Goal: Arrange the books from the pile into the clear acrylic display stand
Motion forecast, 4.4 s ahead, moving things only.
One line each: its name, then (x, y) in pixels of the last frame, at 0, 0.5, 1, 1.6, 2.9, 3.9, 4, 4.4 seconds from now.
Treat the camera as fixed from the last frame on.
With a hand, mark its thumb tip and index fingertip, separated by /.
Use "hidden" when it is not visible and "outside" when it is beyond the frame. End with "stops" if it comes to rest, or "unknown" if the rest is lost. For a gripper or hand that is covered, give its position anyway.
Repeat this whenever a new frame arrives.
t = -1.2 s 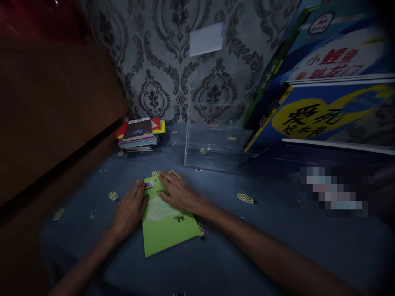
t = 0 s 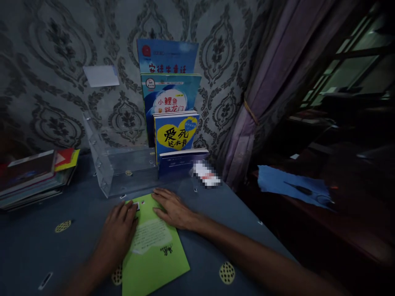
left hand: (134, 218)/(137, 206) (130, 218)/(137, 206) (130, 218)/(137, 205) (141, 211)/(151, 199) (170, 271)/(190, 264) (113, 264)/(132, 248) (109, 260)/(129, 244) (103, 258)/(118, 257)
right hand: (153, 210)/(150, 195) (154, 208)/(151, 196) (157, 206)/(151, 198) (168, 193)/(159, 182) (167, 194)/(158, 186) (136, 216)/(128, 211) (127, 221)/(119, 215) (124, 252)/(113, 244)

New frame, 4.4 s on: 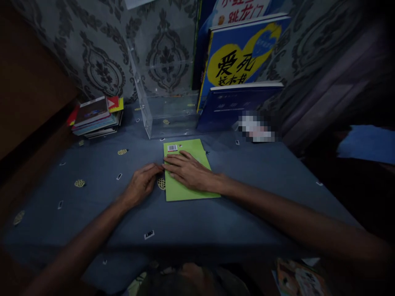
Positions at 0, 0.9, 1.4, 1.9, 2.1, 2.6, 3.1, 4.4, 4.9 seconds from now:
green paperback with a girl on the cover: (189, 169) (189, 170) (191, 173) (198, 142) (184, 145) (187, 165) stops
left hand: (156, 173)/(166, 175) (166, 182)/(177, 174) (173, 180)/(190, 180) (171, 137)/(171, 148) (166, 129)/(166, 139) (167, 156)/(165, 150) (166, 153)/(170, 147) (204, 174)/(218, 171) (201, 191)/(219, 189)
right hand: (169, 174)/(160, 168) (204, 179)/(194, 162) (202, 155)/(193, 146) (222, 140)/(199, 153) (215, 146)/(200, 155) (200, 158)/(207, 162) (174, 158)/(163, 143) (202, 142)/(190, 135) (201, 144)/(190, 136)

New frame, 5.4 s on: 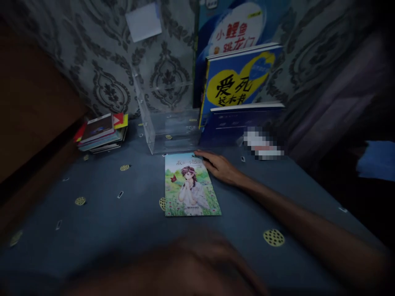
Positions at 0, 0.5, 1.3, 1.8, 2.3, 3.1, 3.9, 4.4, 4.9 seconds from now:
green paperback with a girl on the cover: (190, 183) (190, 183) (179, 187) (179, 187) (179, 190) (181, 194) (178, 170) (179, 175) (186, 165)
right hand: (202, 161)/(193, 153) (202, 162)/(192, 154) (210, 162)/(201, 157) (211, 158)/(203, 155) (213, 156)/(205, 154) (203, 171)/(199, 161) (198, 167)/(194, 167) (197, 170)/(189, 169) (215, 163)/(203, 160)

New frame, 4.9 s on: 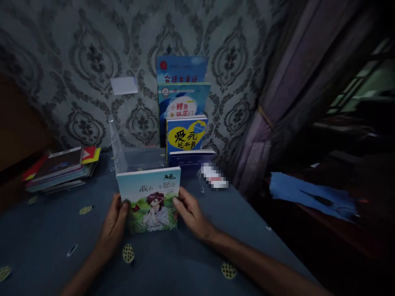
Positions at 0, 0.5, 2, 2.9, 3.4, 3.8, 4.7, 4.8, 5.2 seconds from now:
green paperback with a girl on the cover: (151, 201) (181, 180) (187, 159) stops
right hand: (172, 198)/(164, 196) (197, 179)/(192, 176) (203, 158)/(201, 153) (203, 152)/(198, 151) (202, 152)/(199, 151) (200, 143)/(198, 148) (202, 141)/(198, 144) stops

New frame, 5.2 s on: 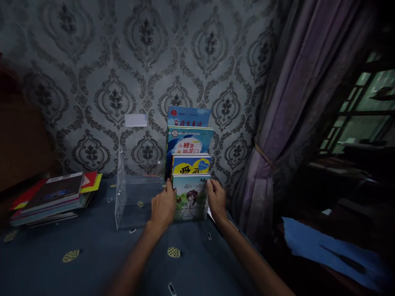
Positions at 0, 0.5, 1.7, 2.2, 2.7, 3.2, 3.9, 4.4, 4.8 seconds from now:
dark paperback with a blue-purple front cover: (57, 190) (57, 190) (57, 190) (57, 190) (57, 190) (57, 190) (56, 185) (52, 193) (44, 219)
left hand: (173, 191)/(169, 180) (178, 178)/(172, 164) (176, 184)/(173, 175) (175, 193)/(174, 185) (156, 230)/(160, 222) (81, 230)/(90, 224) (64, 208)/(63, 189) (41, 216)/(54, 204) (15, 259)/(48, 231)
right hand: (208, 180)/(203, 181) (211, 167)/(208, 159) (214, 174)/(210, 168) (216, 182)/(210, 176) (219, 193)/(216, 190) (139, 245)/(144, 260) (126, 272)/(120, 269) (126, 272)/(121, 268) (122, 272)/(117, 271)

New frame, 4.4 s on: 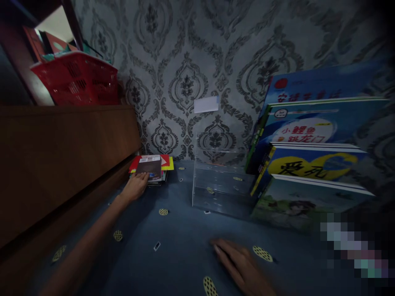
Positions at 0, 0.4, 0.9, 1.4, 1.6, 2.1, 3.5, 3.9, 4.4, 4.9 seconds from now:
dark paperback with a blue-purple front cover: (149, 168) (149, 185) (157, 235) (161, 244) (174, 258) (216, 274) (217, 271) (219, 277) outside outside
left hand: (145, 182)/(150, 176) (139, 204)/(151, 193) (140, 271)/(159, 253) (154, 235)/(152, 216) (167, 245)/(165, 222) (203, 258)/(199, 230) outside outside outside outside
right hand: (217, 251)/(207, 243) (215, 250)/(205, 245) (213, 248)/(206, 253) (213, 249)/(206, 252) (212, 249)/(204, 245) (198, 249)/(190, 227) (233, 249)/(223, 227) (237, 265)/(224, 249) outside unknown

